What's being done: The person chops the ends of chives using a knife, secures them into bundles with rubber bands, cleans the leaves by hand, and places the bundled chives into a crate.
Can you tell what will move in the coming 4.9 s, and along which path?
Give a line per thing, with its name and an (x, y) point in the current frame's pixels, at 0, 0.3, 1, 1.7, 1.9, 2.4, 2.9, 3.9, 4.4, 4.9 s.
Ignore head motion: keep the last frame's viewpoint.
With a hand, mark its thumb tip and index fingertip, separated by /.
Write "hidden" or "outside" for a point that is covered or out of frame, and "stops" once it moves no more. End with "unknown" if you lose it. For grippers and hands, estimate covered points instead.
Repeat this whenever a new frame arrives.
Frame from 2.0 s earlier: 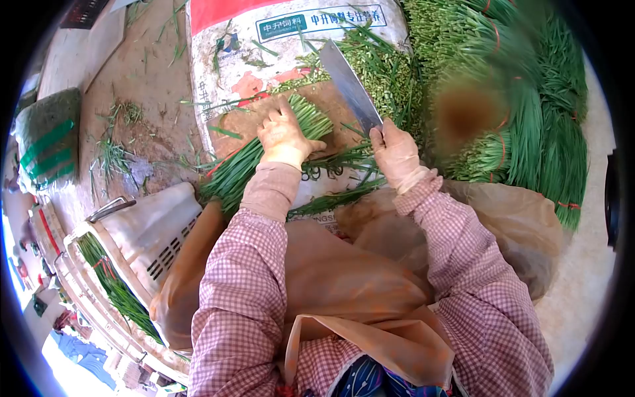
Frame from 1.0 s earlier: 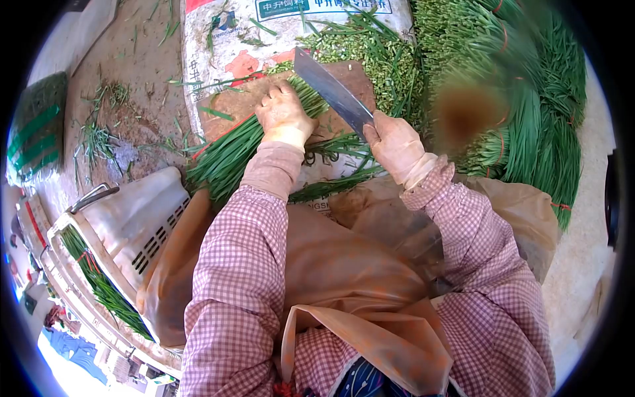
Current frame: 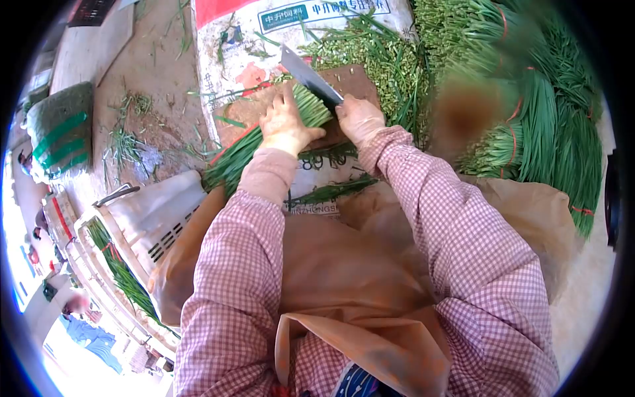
steel cleaver: (311, 78) (391, 64) (398, 113) stops
red-banded chive bundle: (260, 141) (260, 141) (331, 205) outside (212, 395) outside (226, 393) (276, 368) (282, 354) (269, 390)
left hand: (319, 133)/(282, 86) (308, 148)/(270, 101) (341, 298)/(195, 92) outside/(186, 367) outside/(181, 363) outside/(210, 363) outside/(203, 352) (312, 368)/(227, 358) (315, 353)/(227, 342) (319, 352)/(233, 345)
right hand: (337, 106)/(346, 109) (401, 95)/(413, 85) (328, 256)/(354, 122) outside outside outside outside unknown

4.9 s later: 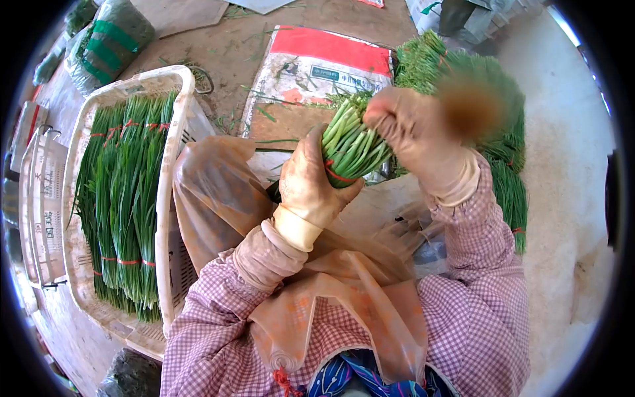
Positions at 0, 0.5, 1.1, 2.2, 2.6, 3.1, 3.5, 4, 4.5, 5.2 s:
red-banded chive bundle: (352, 147) (344, 133) (332, 144) (294, 138) (287, 153) (283, 166) (261, 169) (256, 164) (271, 177) (280, 175)
left hand: (358, 182)/(325, 126) (355, 169)/(320, 122) (347, 151)/(326, 107) (194, 109)/(227, 77) (171, 123)/(223, 81) (148, 141)/(212, 69) (148, 142)/(221, 70) (147, 154)/(217, 78) (140, 140)/(194, 75) (142, 135)/(184, 78)
right hand: (363, 118)/(371, 116) (348, 150)/(349, 136) (363, 191)/(377, 130) (470, 159)/(462, 158) (416, 211)/(401, 198) (383, 259)/(395, 240) (379, 179)/(385, 156) (423, 118)/(415, 111) (472, 124)/(463, 121) (386, 207)/(392, 194)

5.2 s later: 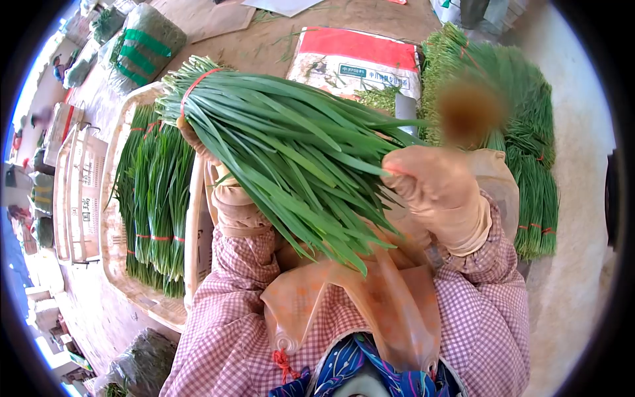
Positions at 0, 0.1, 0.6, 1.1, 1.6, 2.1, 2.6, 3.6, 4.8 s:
red-banded chive bundle: (288, 149) (291, 146) (299, 134) (306, 134) (283, 157) (286, 157) (268, 163) (277, 194) (133, 209)
left hand: (177, 122)/(211, 77) (177, 123)/(209, 79) (187, 110)/(214, 81) (181, 112)/(209, 77) (243, 342)/(256, 301) (265, 157)/(255, 128) (235, 159)/(230, 136) (258, 264)/(231, 196) (153, 214)/(144, 221)
right hand: (379, 174)/(382, 161) (409, 164)/(407, 155) (467, 97)/(455, 94) (386, 186)/(395, 124) (345, 96)/(306, 100) (418, 77)/(400, 70) (289, 226)/(289, 190) (308, 235)/(273, 192) (139, 217)/(124, 222)

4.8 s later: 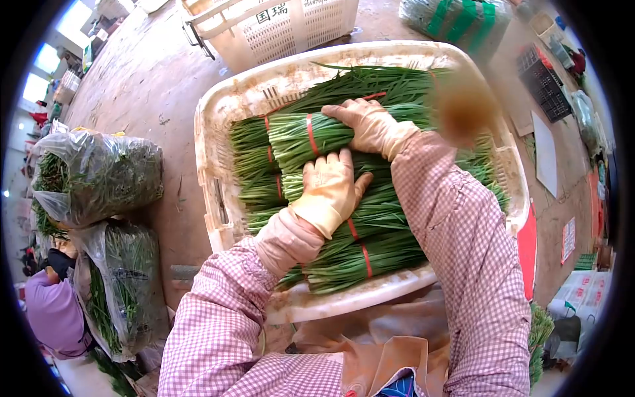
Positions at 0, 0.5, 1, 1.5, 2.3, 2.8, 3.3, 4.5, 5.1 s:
red-banded chive bundle: (352, 129) (393, 104) (401, 115) hidden hidden hidden hidden (430, 152) (430, 152)
red-banded chive bundle: hidden hidden hidden hidden (518, 373) (518, 373) (518, 385) (468, 331) (456, 319)
left hand: (366, 178)/(342, 154) (344, 117)/(337, 92) (351, 122)/(338, 101) (470, 177)/(474, 151) (494, 354)/(500, 347) (479, 353)/(485, 344) (474, 357)/(481, 347) (452, 379)/(469, 337) (474, 344)/(495, 311)
right hand: (343, 144)/(320, 111) (351, 144)/(347, 102) (565, 247)/(570, 232) outside outside (506, 388)/(505, 393) (521, 391)/(521, 393) (470, 365)/(476, 364) (518, 362)/(524, 355)

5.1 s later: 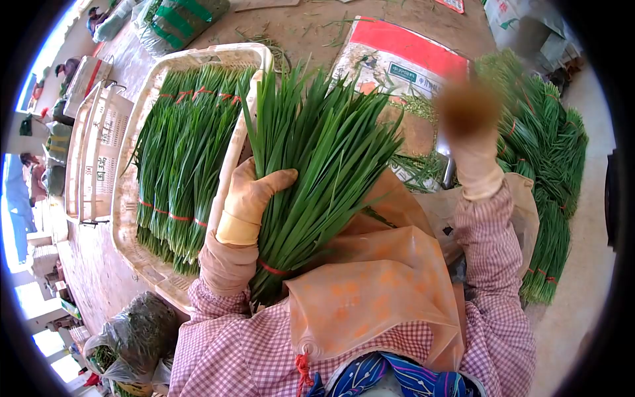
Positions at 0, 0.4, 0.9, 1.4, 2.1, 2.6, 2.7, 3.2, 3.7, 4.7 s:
red-banded chive bundle: (310, 174) (303, 183) (309, 173) (300, 185) (298, 180) (342, 180) (340, 181) (341, 177) (340, 176) (329, 180)
left hand: (294, 179)/(284, 134) (276, 175)/(266, 135) (309, 191)/(285, 129) (281, 188)/(267, 140) (280, 191)/(272, 151) (304, 242)/(302, 138) (281, 224)/(289, 137) (305, 196)/(299, 137) (301, 197)/(295, 142) (299, 184)/(305, 154)
right hand: (443, 109)/(437, 94) (331, 230)/(335, 206) (322, 207)/(316, 171) (338, 220)/(340, 199) (323, 225)/(324, 187) (349, 173)/(341, 133) (359, 167)/(352, 131) (498, 170)/(491, 161) (405, 184)/(413, 185) (427, 122)/(424, 122)

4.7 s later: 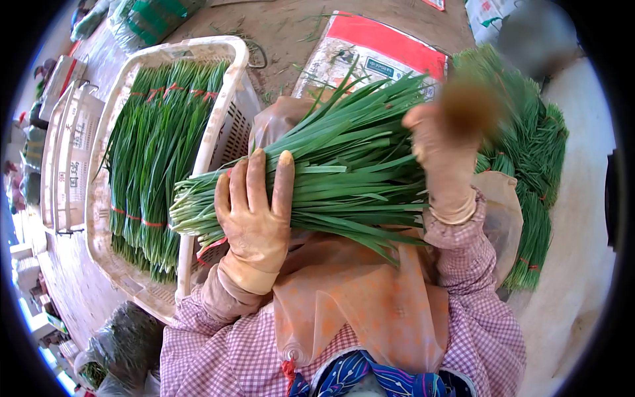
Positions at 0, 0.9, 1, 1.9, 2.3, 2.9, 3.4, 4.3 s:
red-banded chive bundle: (308, 179) (267, 190) (255, 205) (250, 221) (259, 208) (281, 191) (287, 207) (283, 219)
left hand: (277, 185)/(283, 152) (282, 204)/(266, 170) (272, 216)/(250, 185) (265, 225)/(236, 193) (266, 298)/(249, 259) (268, 217)/(232, 154) (279, 226)/(259, 167) (293, 228)/(251, 156)
right hand: (414, 117)/(411, 117) (346, 139)/(352, 138) (329, 147)/(340, 153) (368, 204)/(358, 164) (339, 178)/(306, 154) (405, 143)/(397, 126) (368, 164)/(357, 150) (326, 136)/(326, 139)

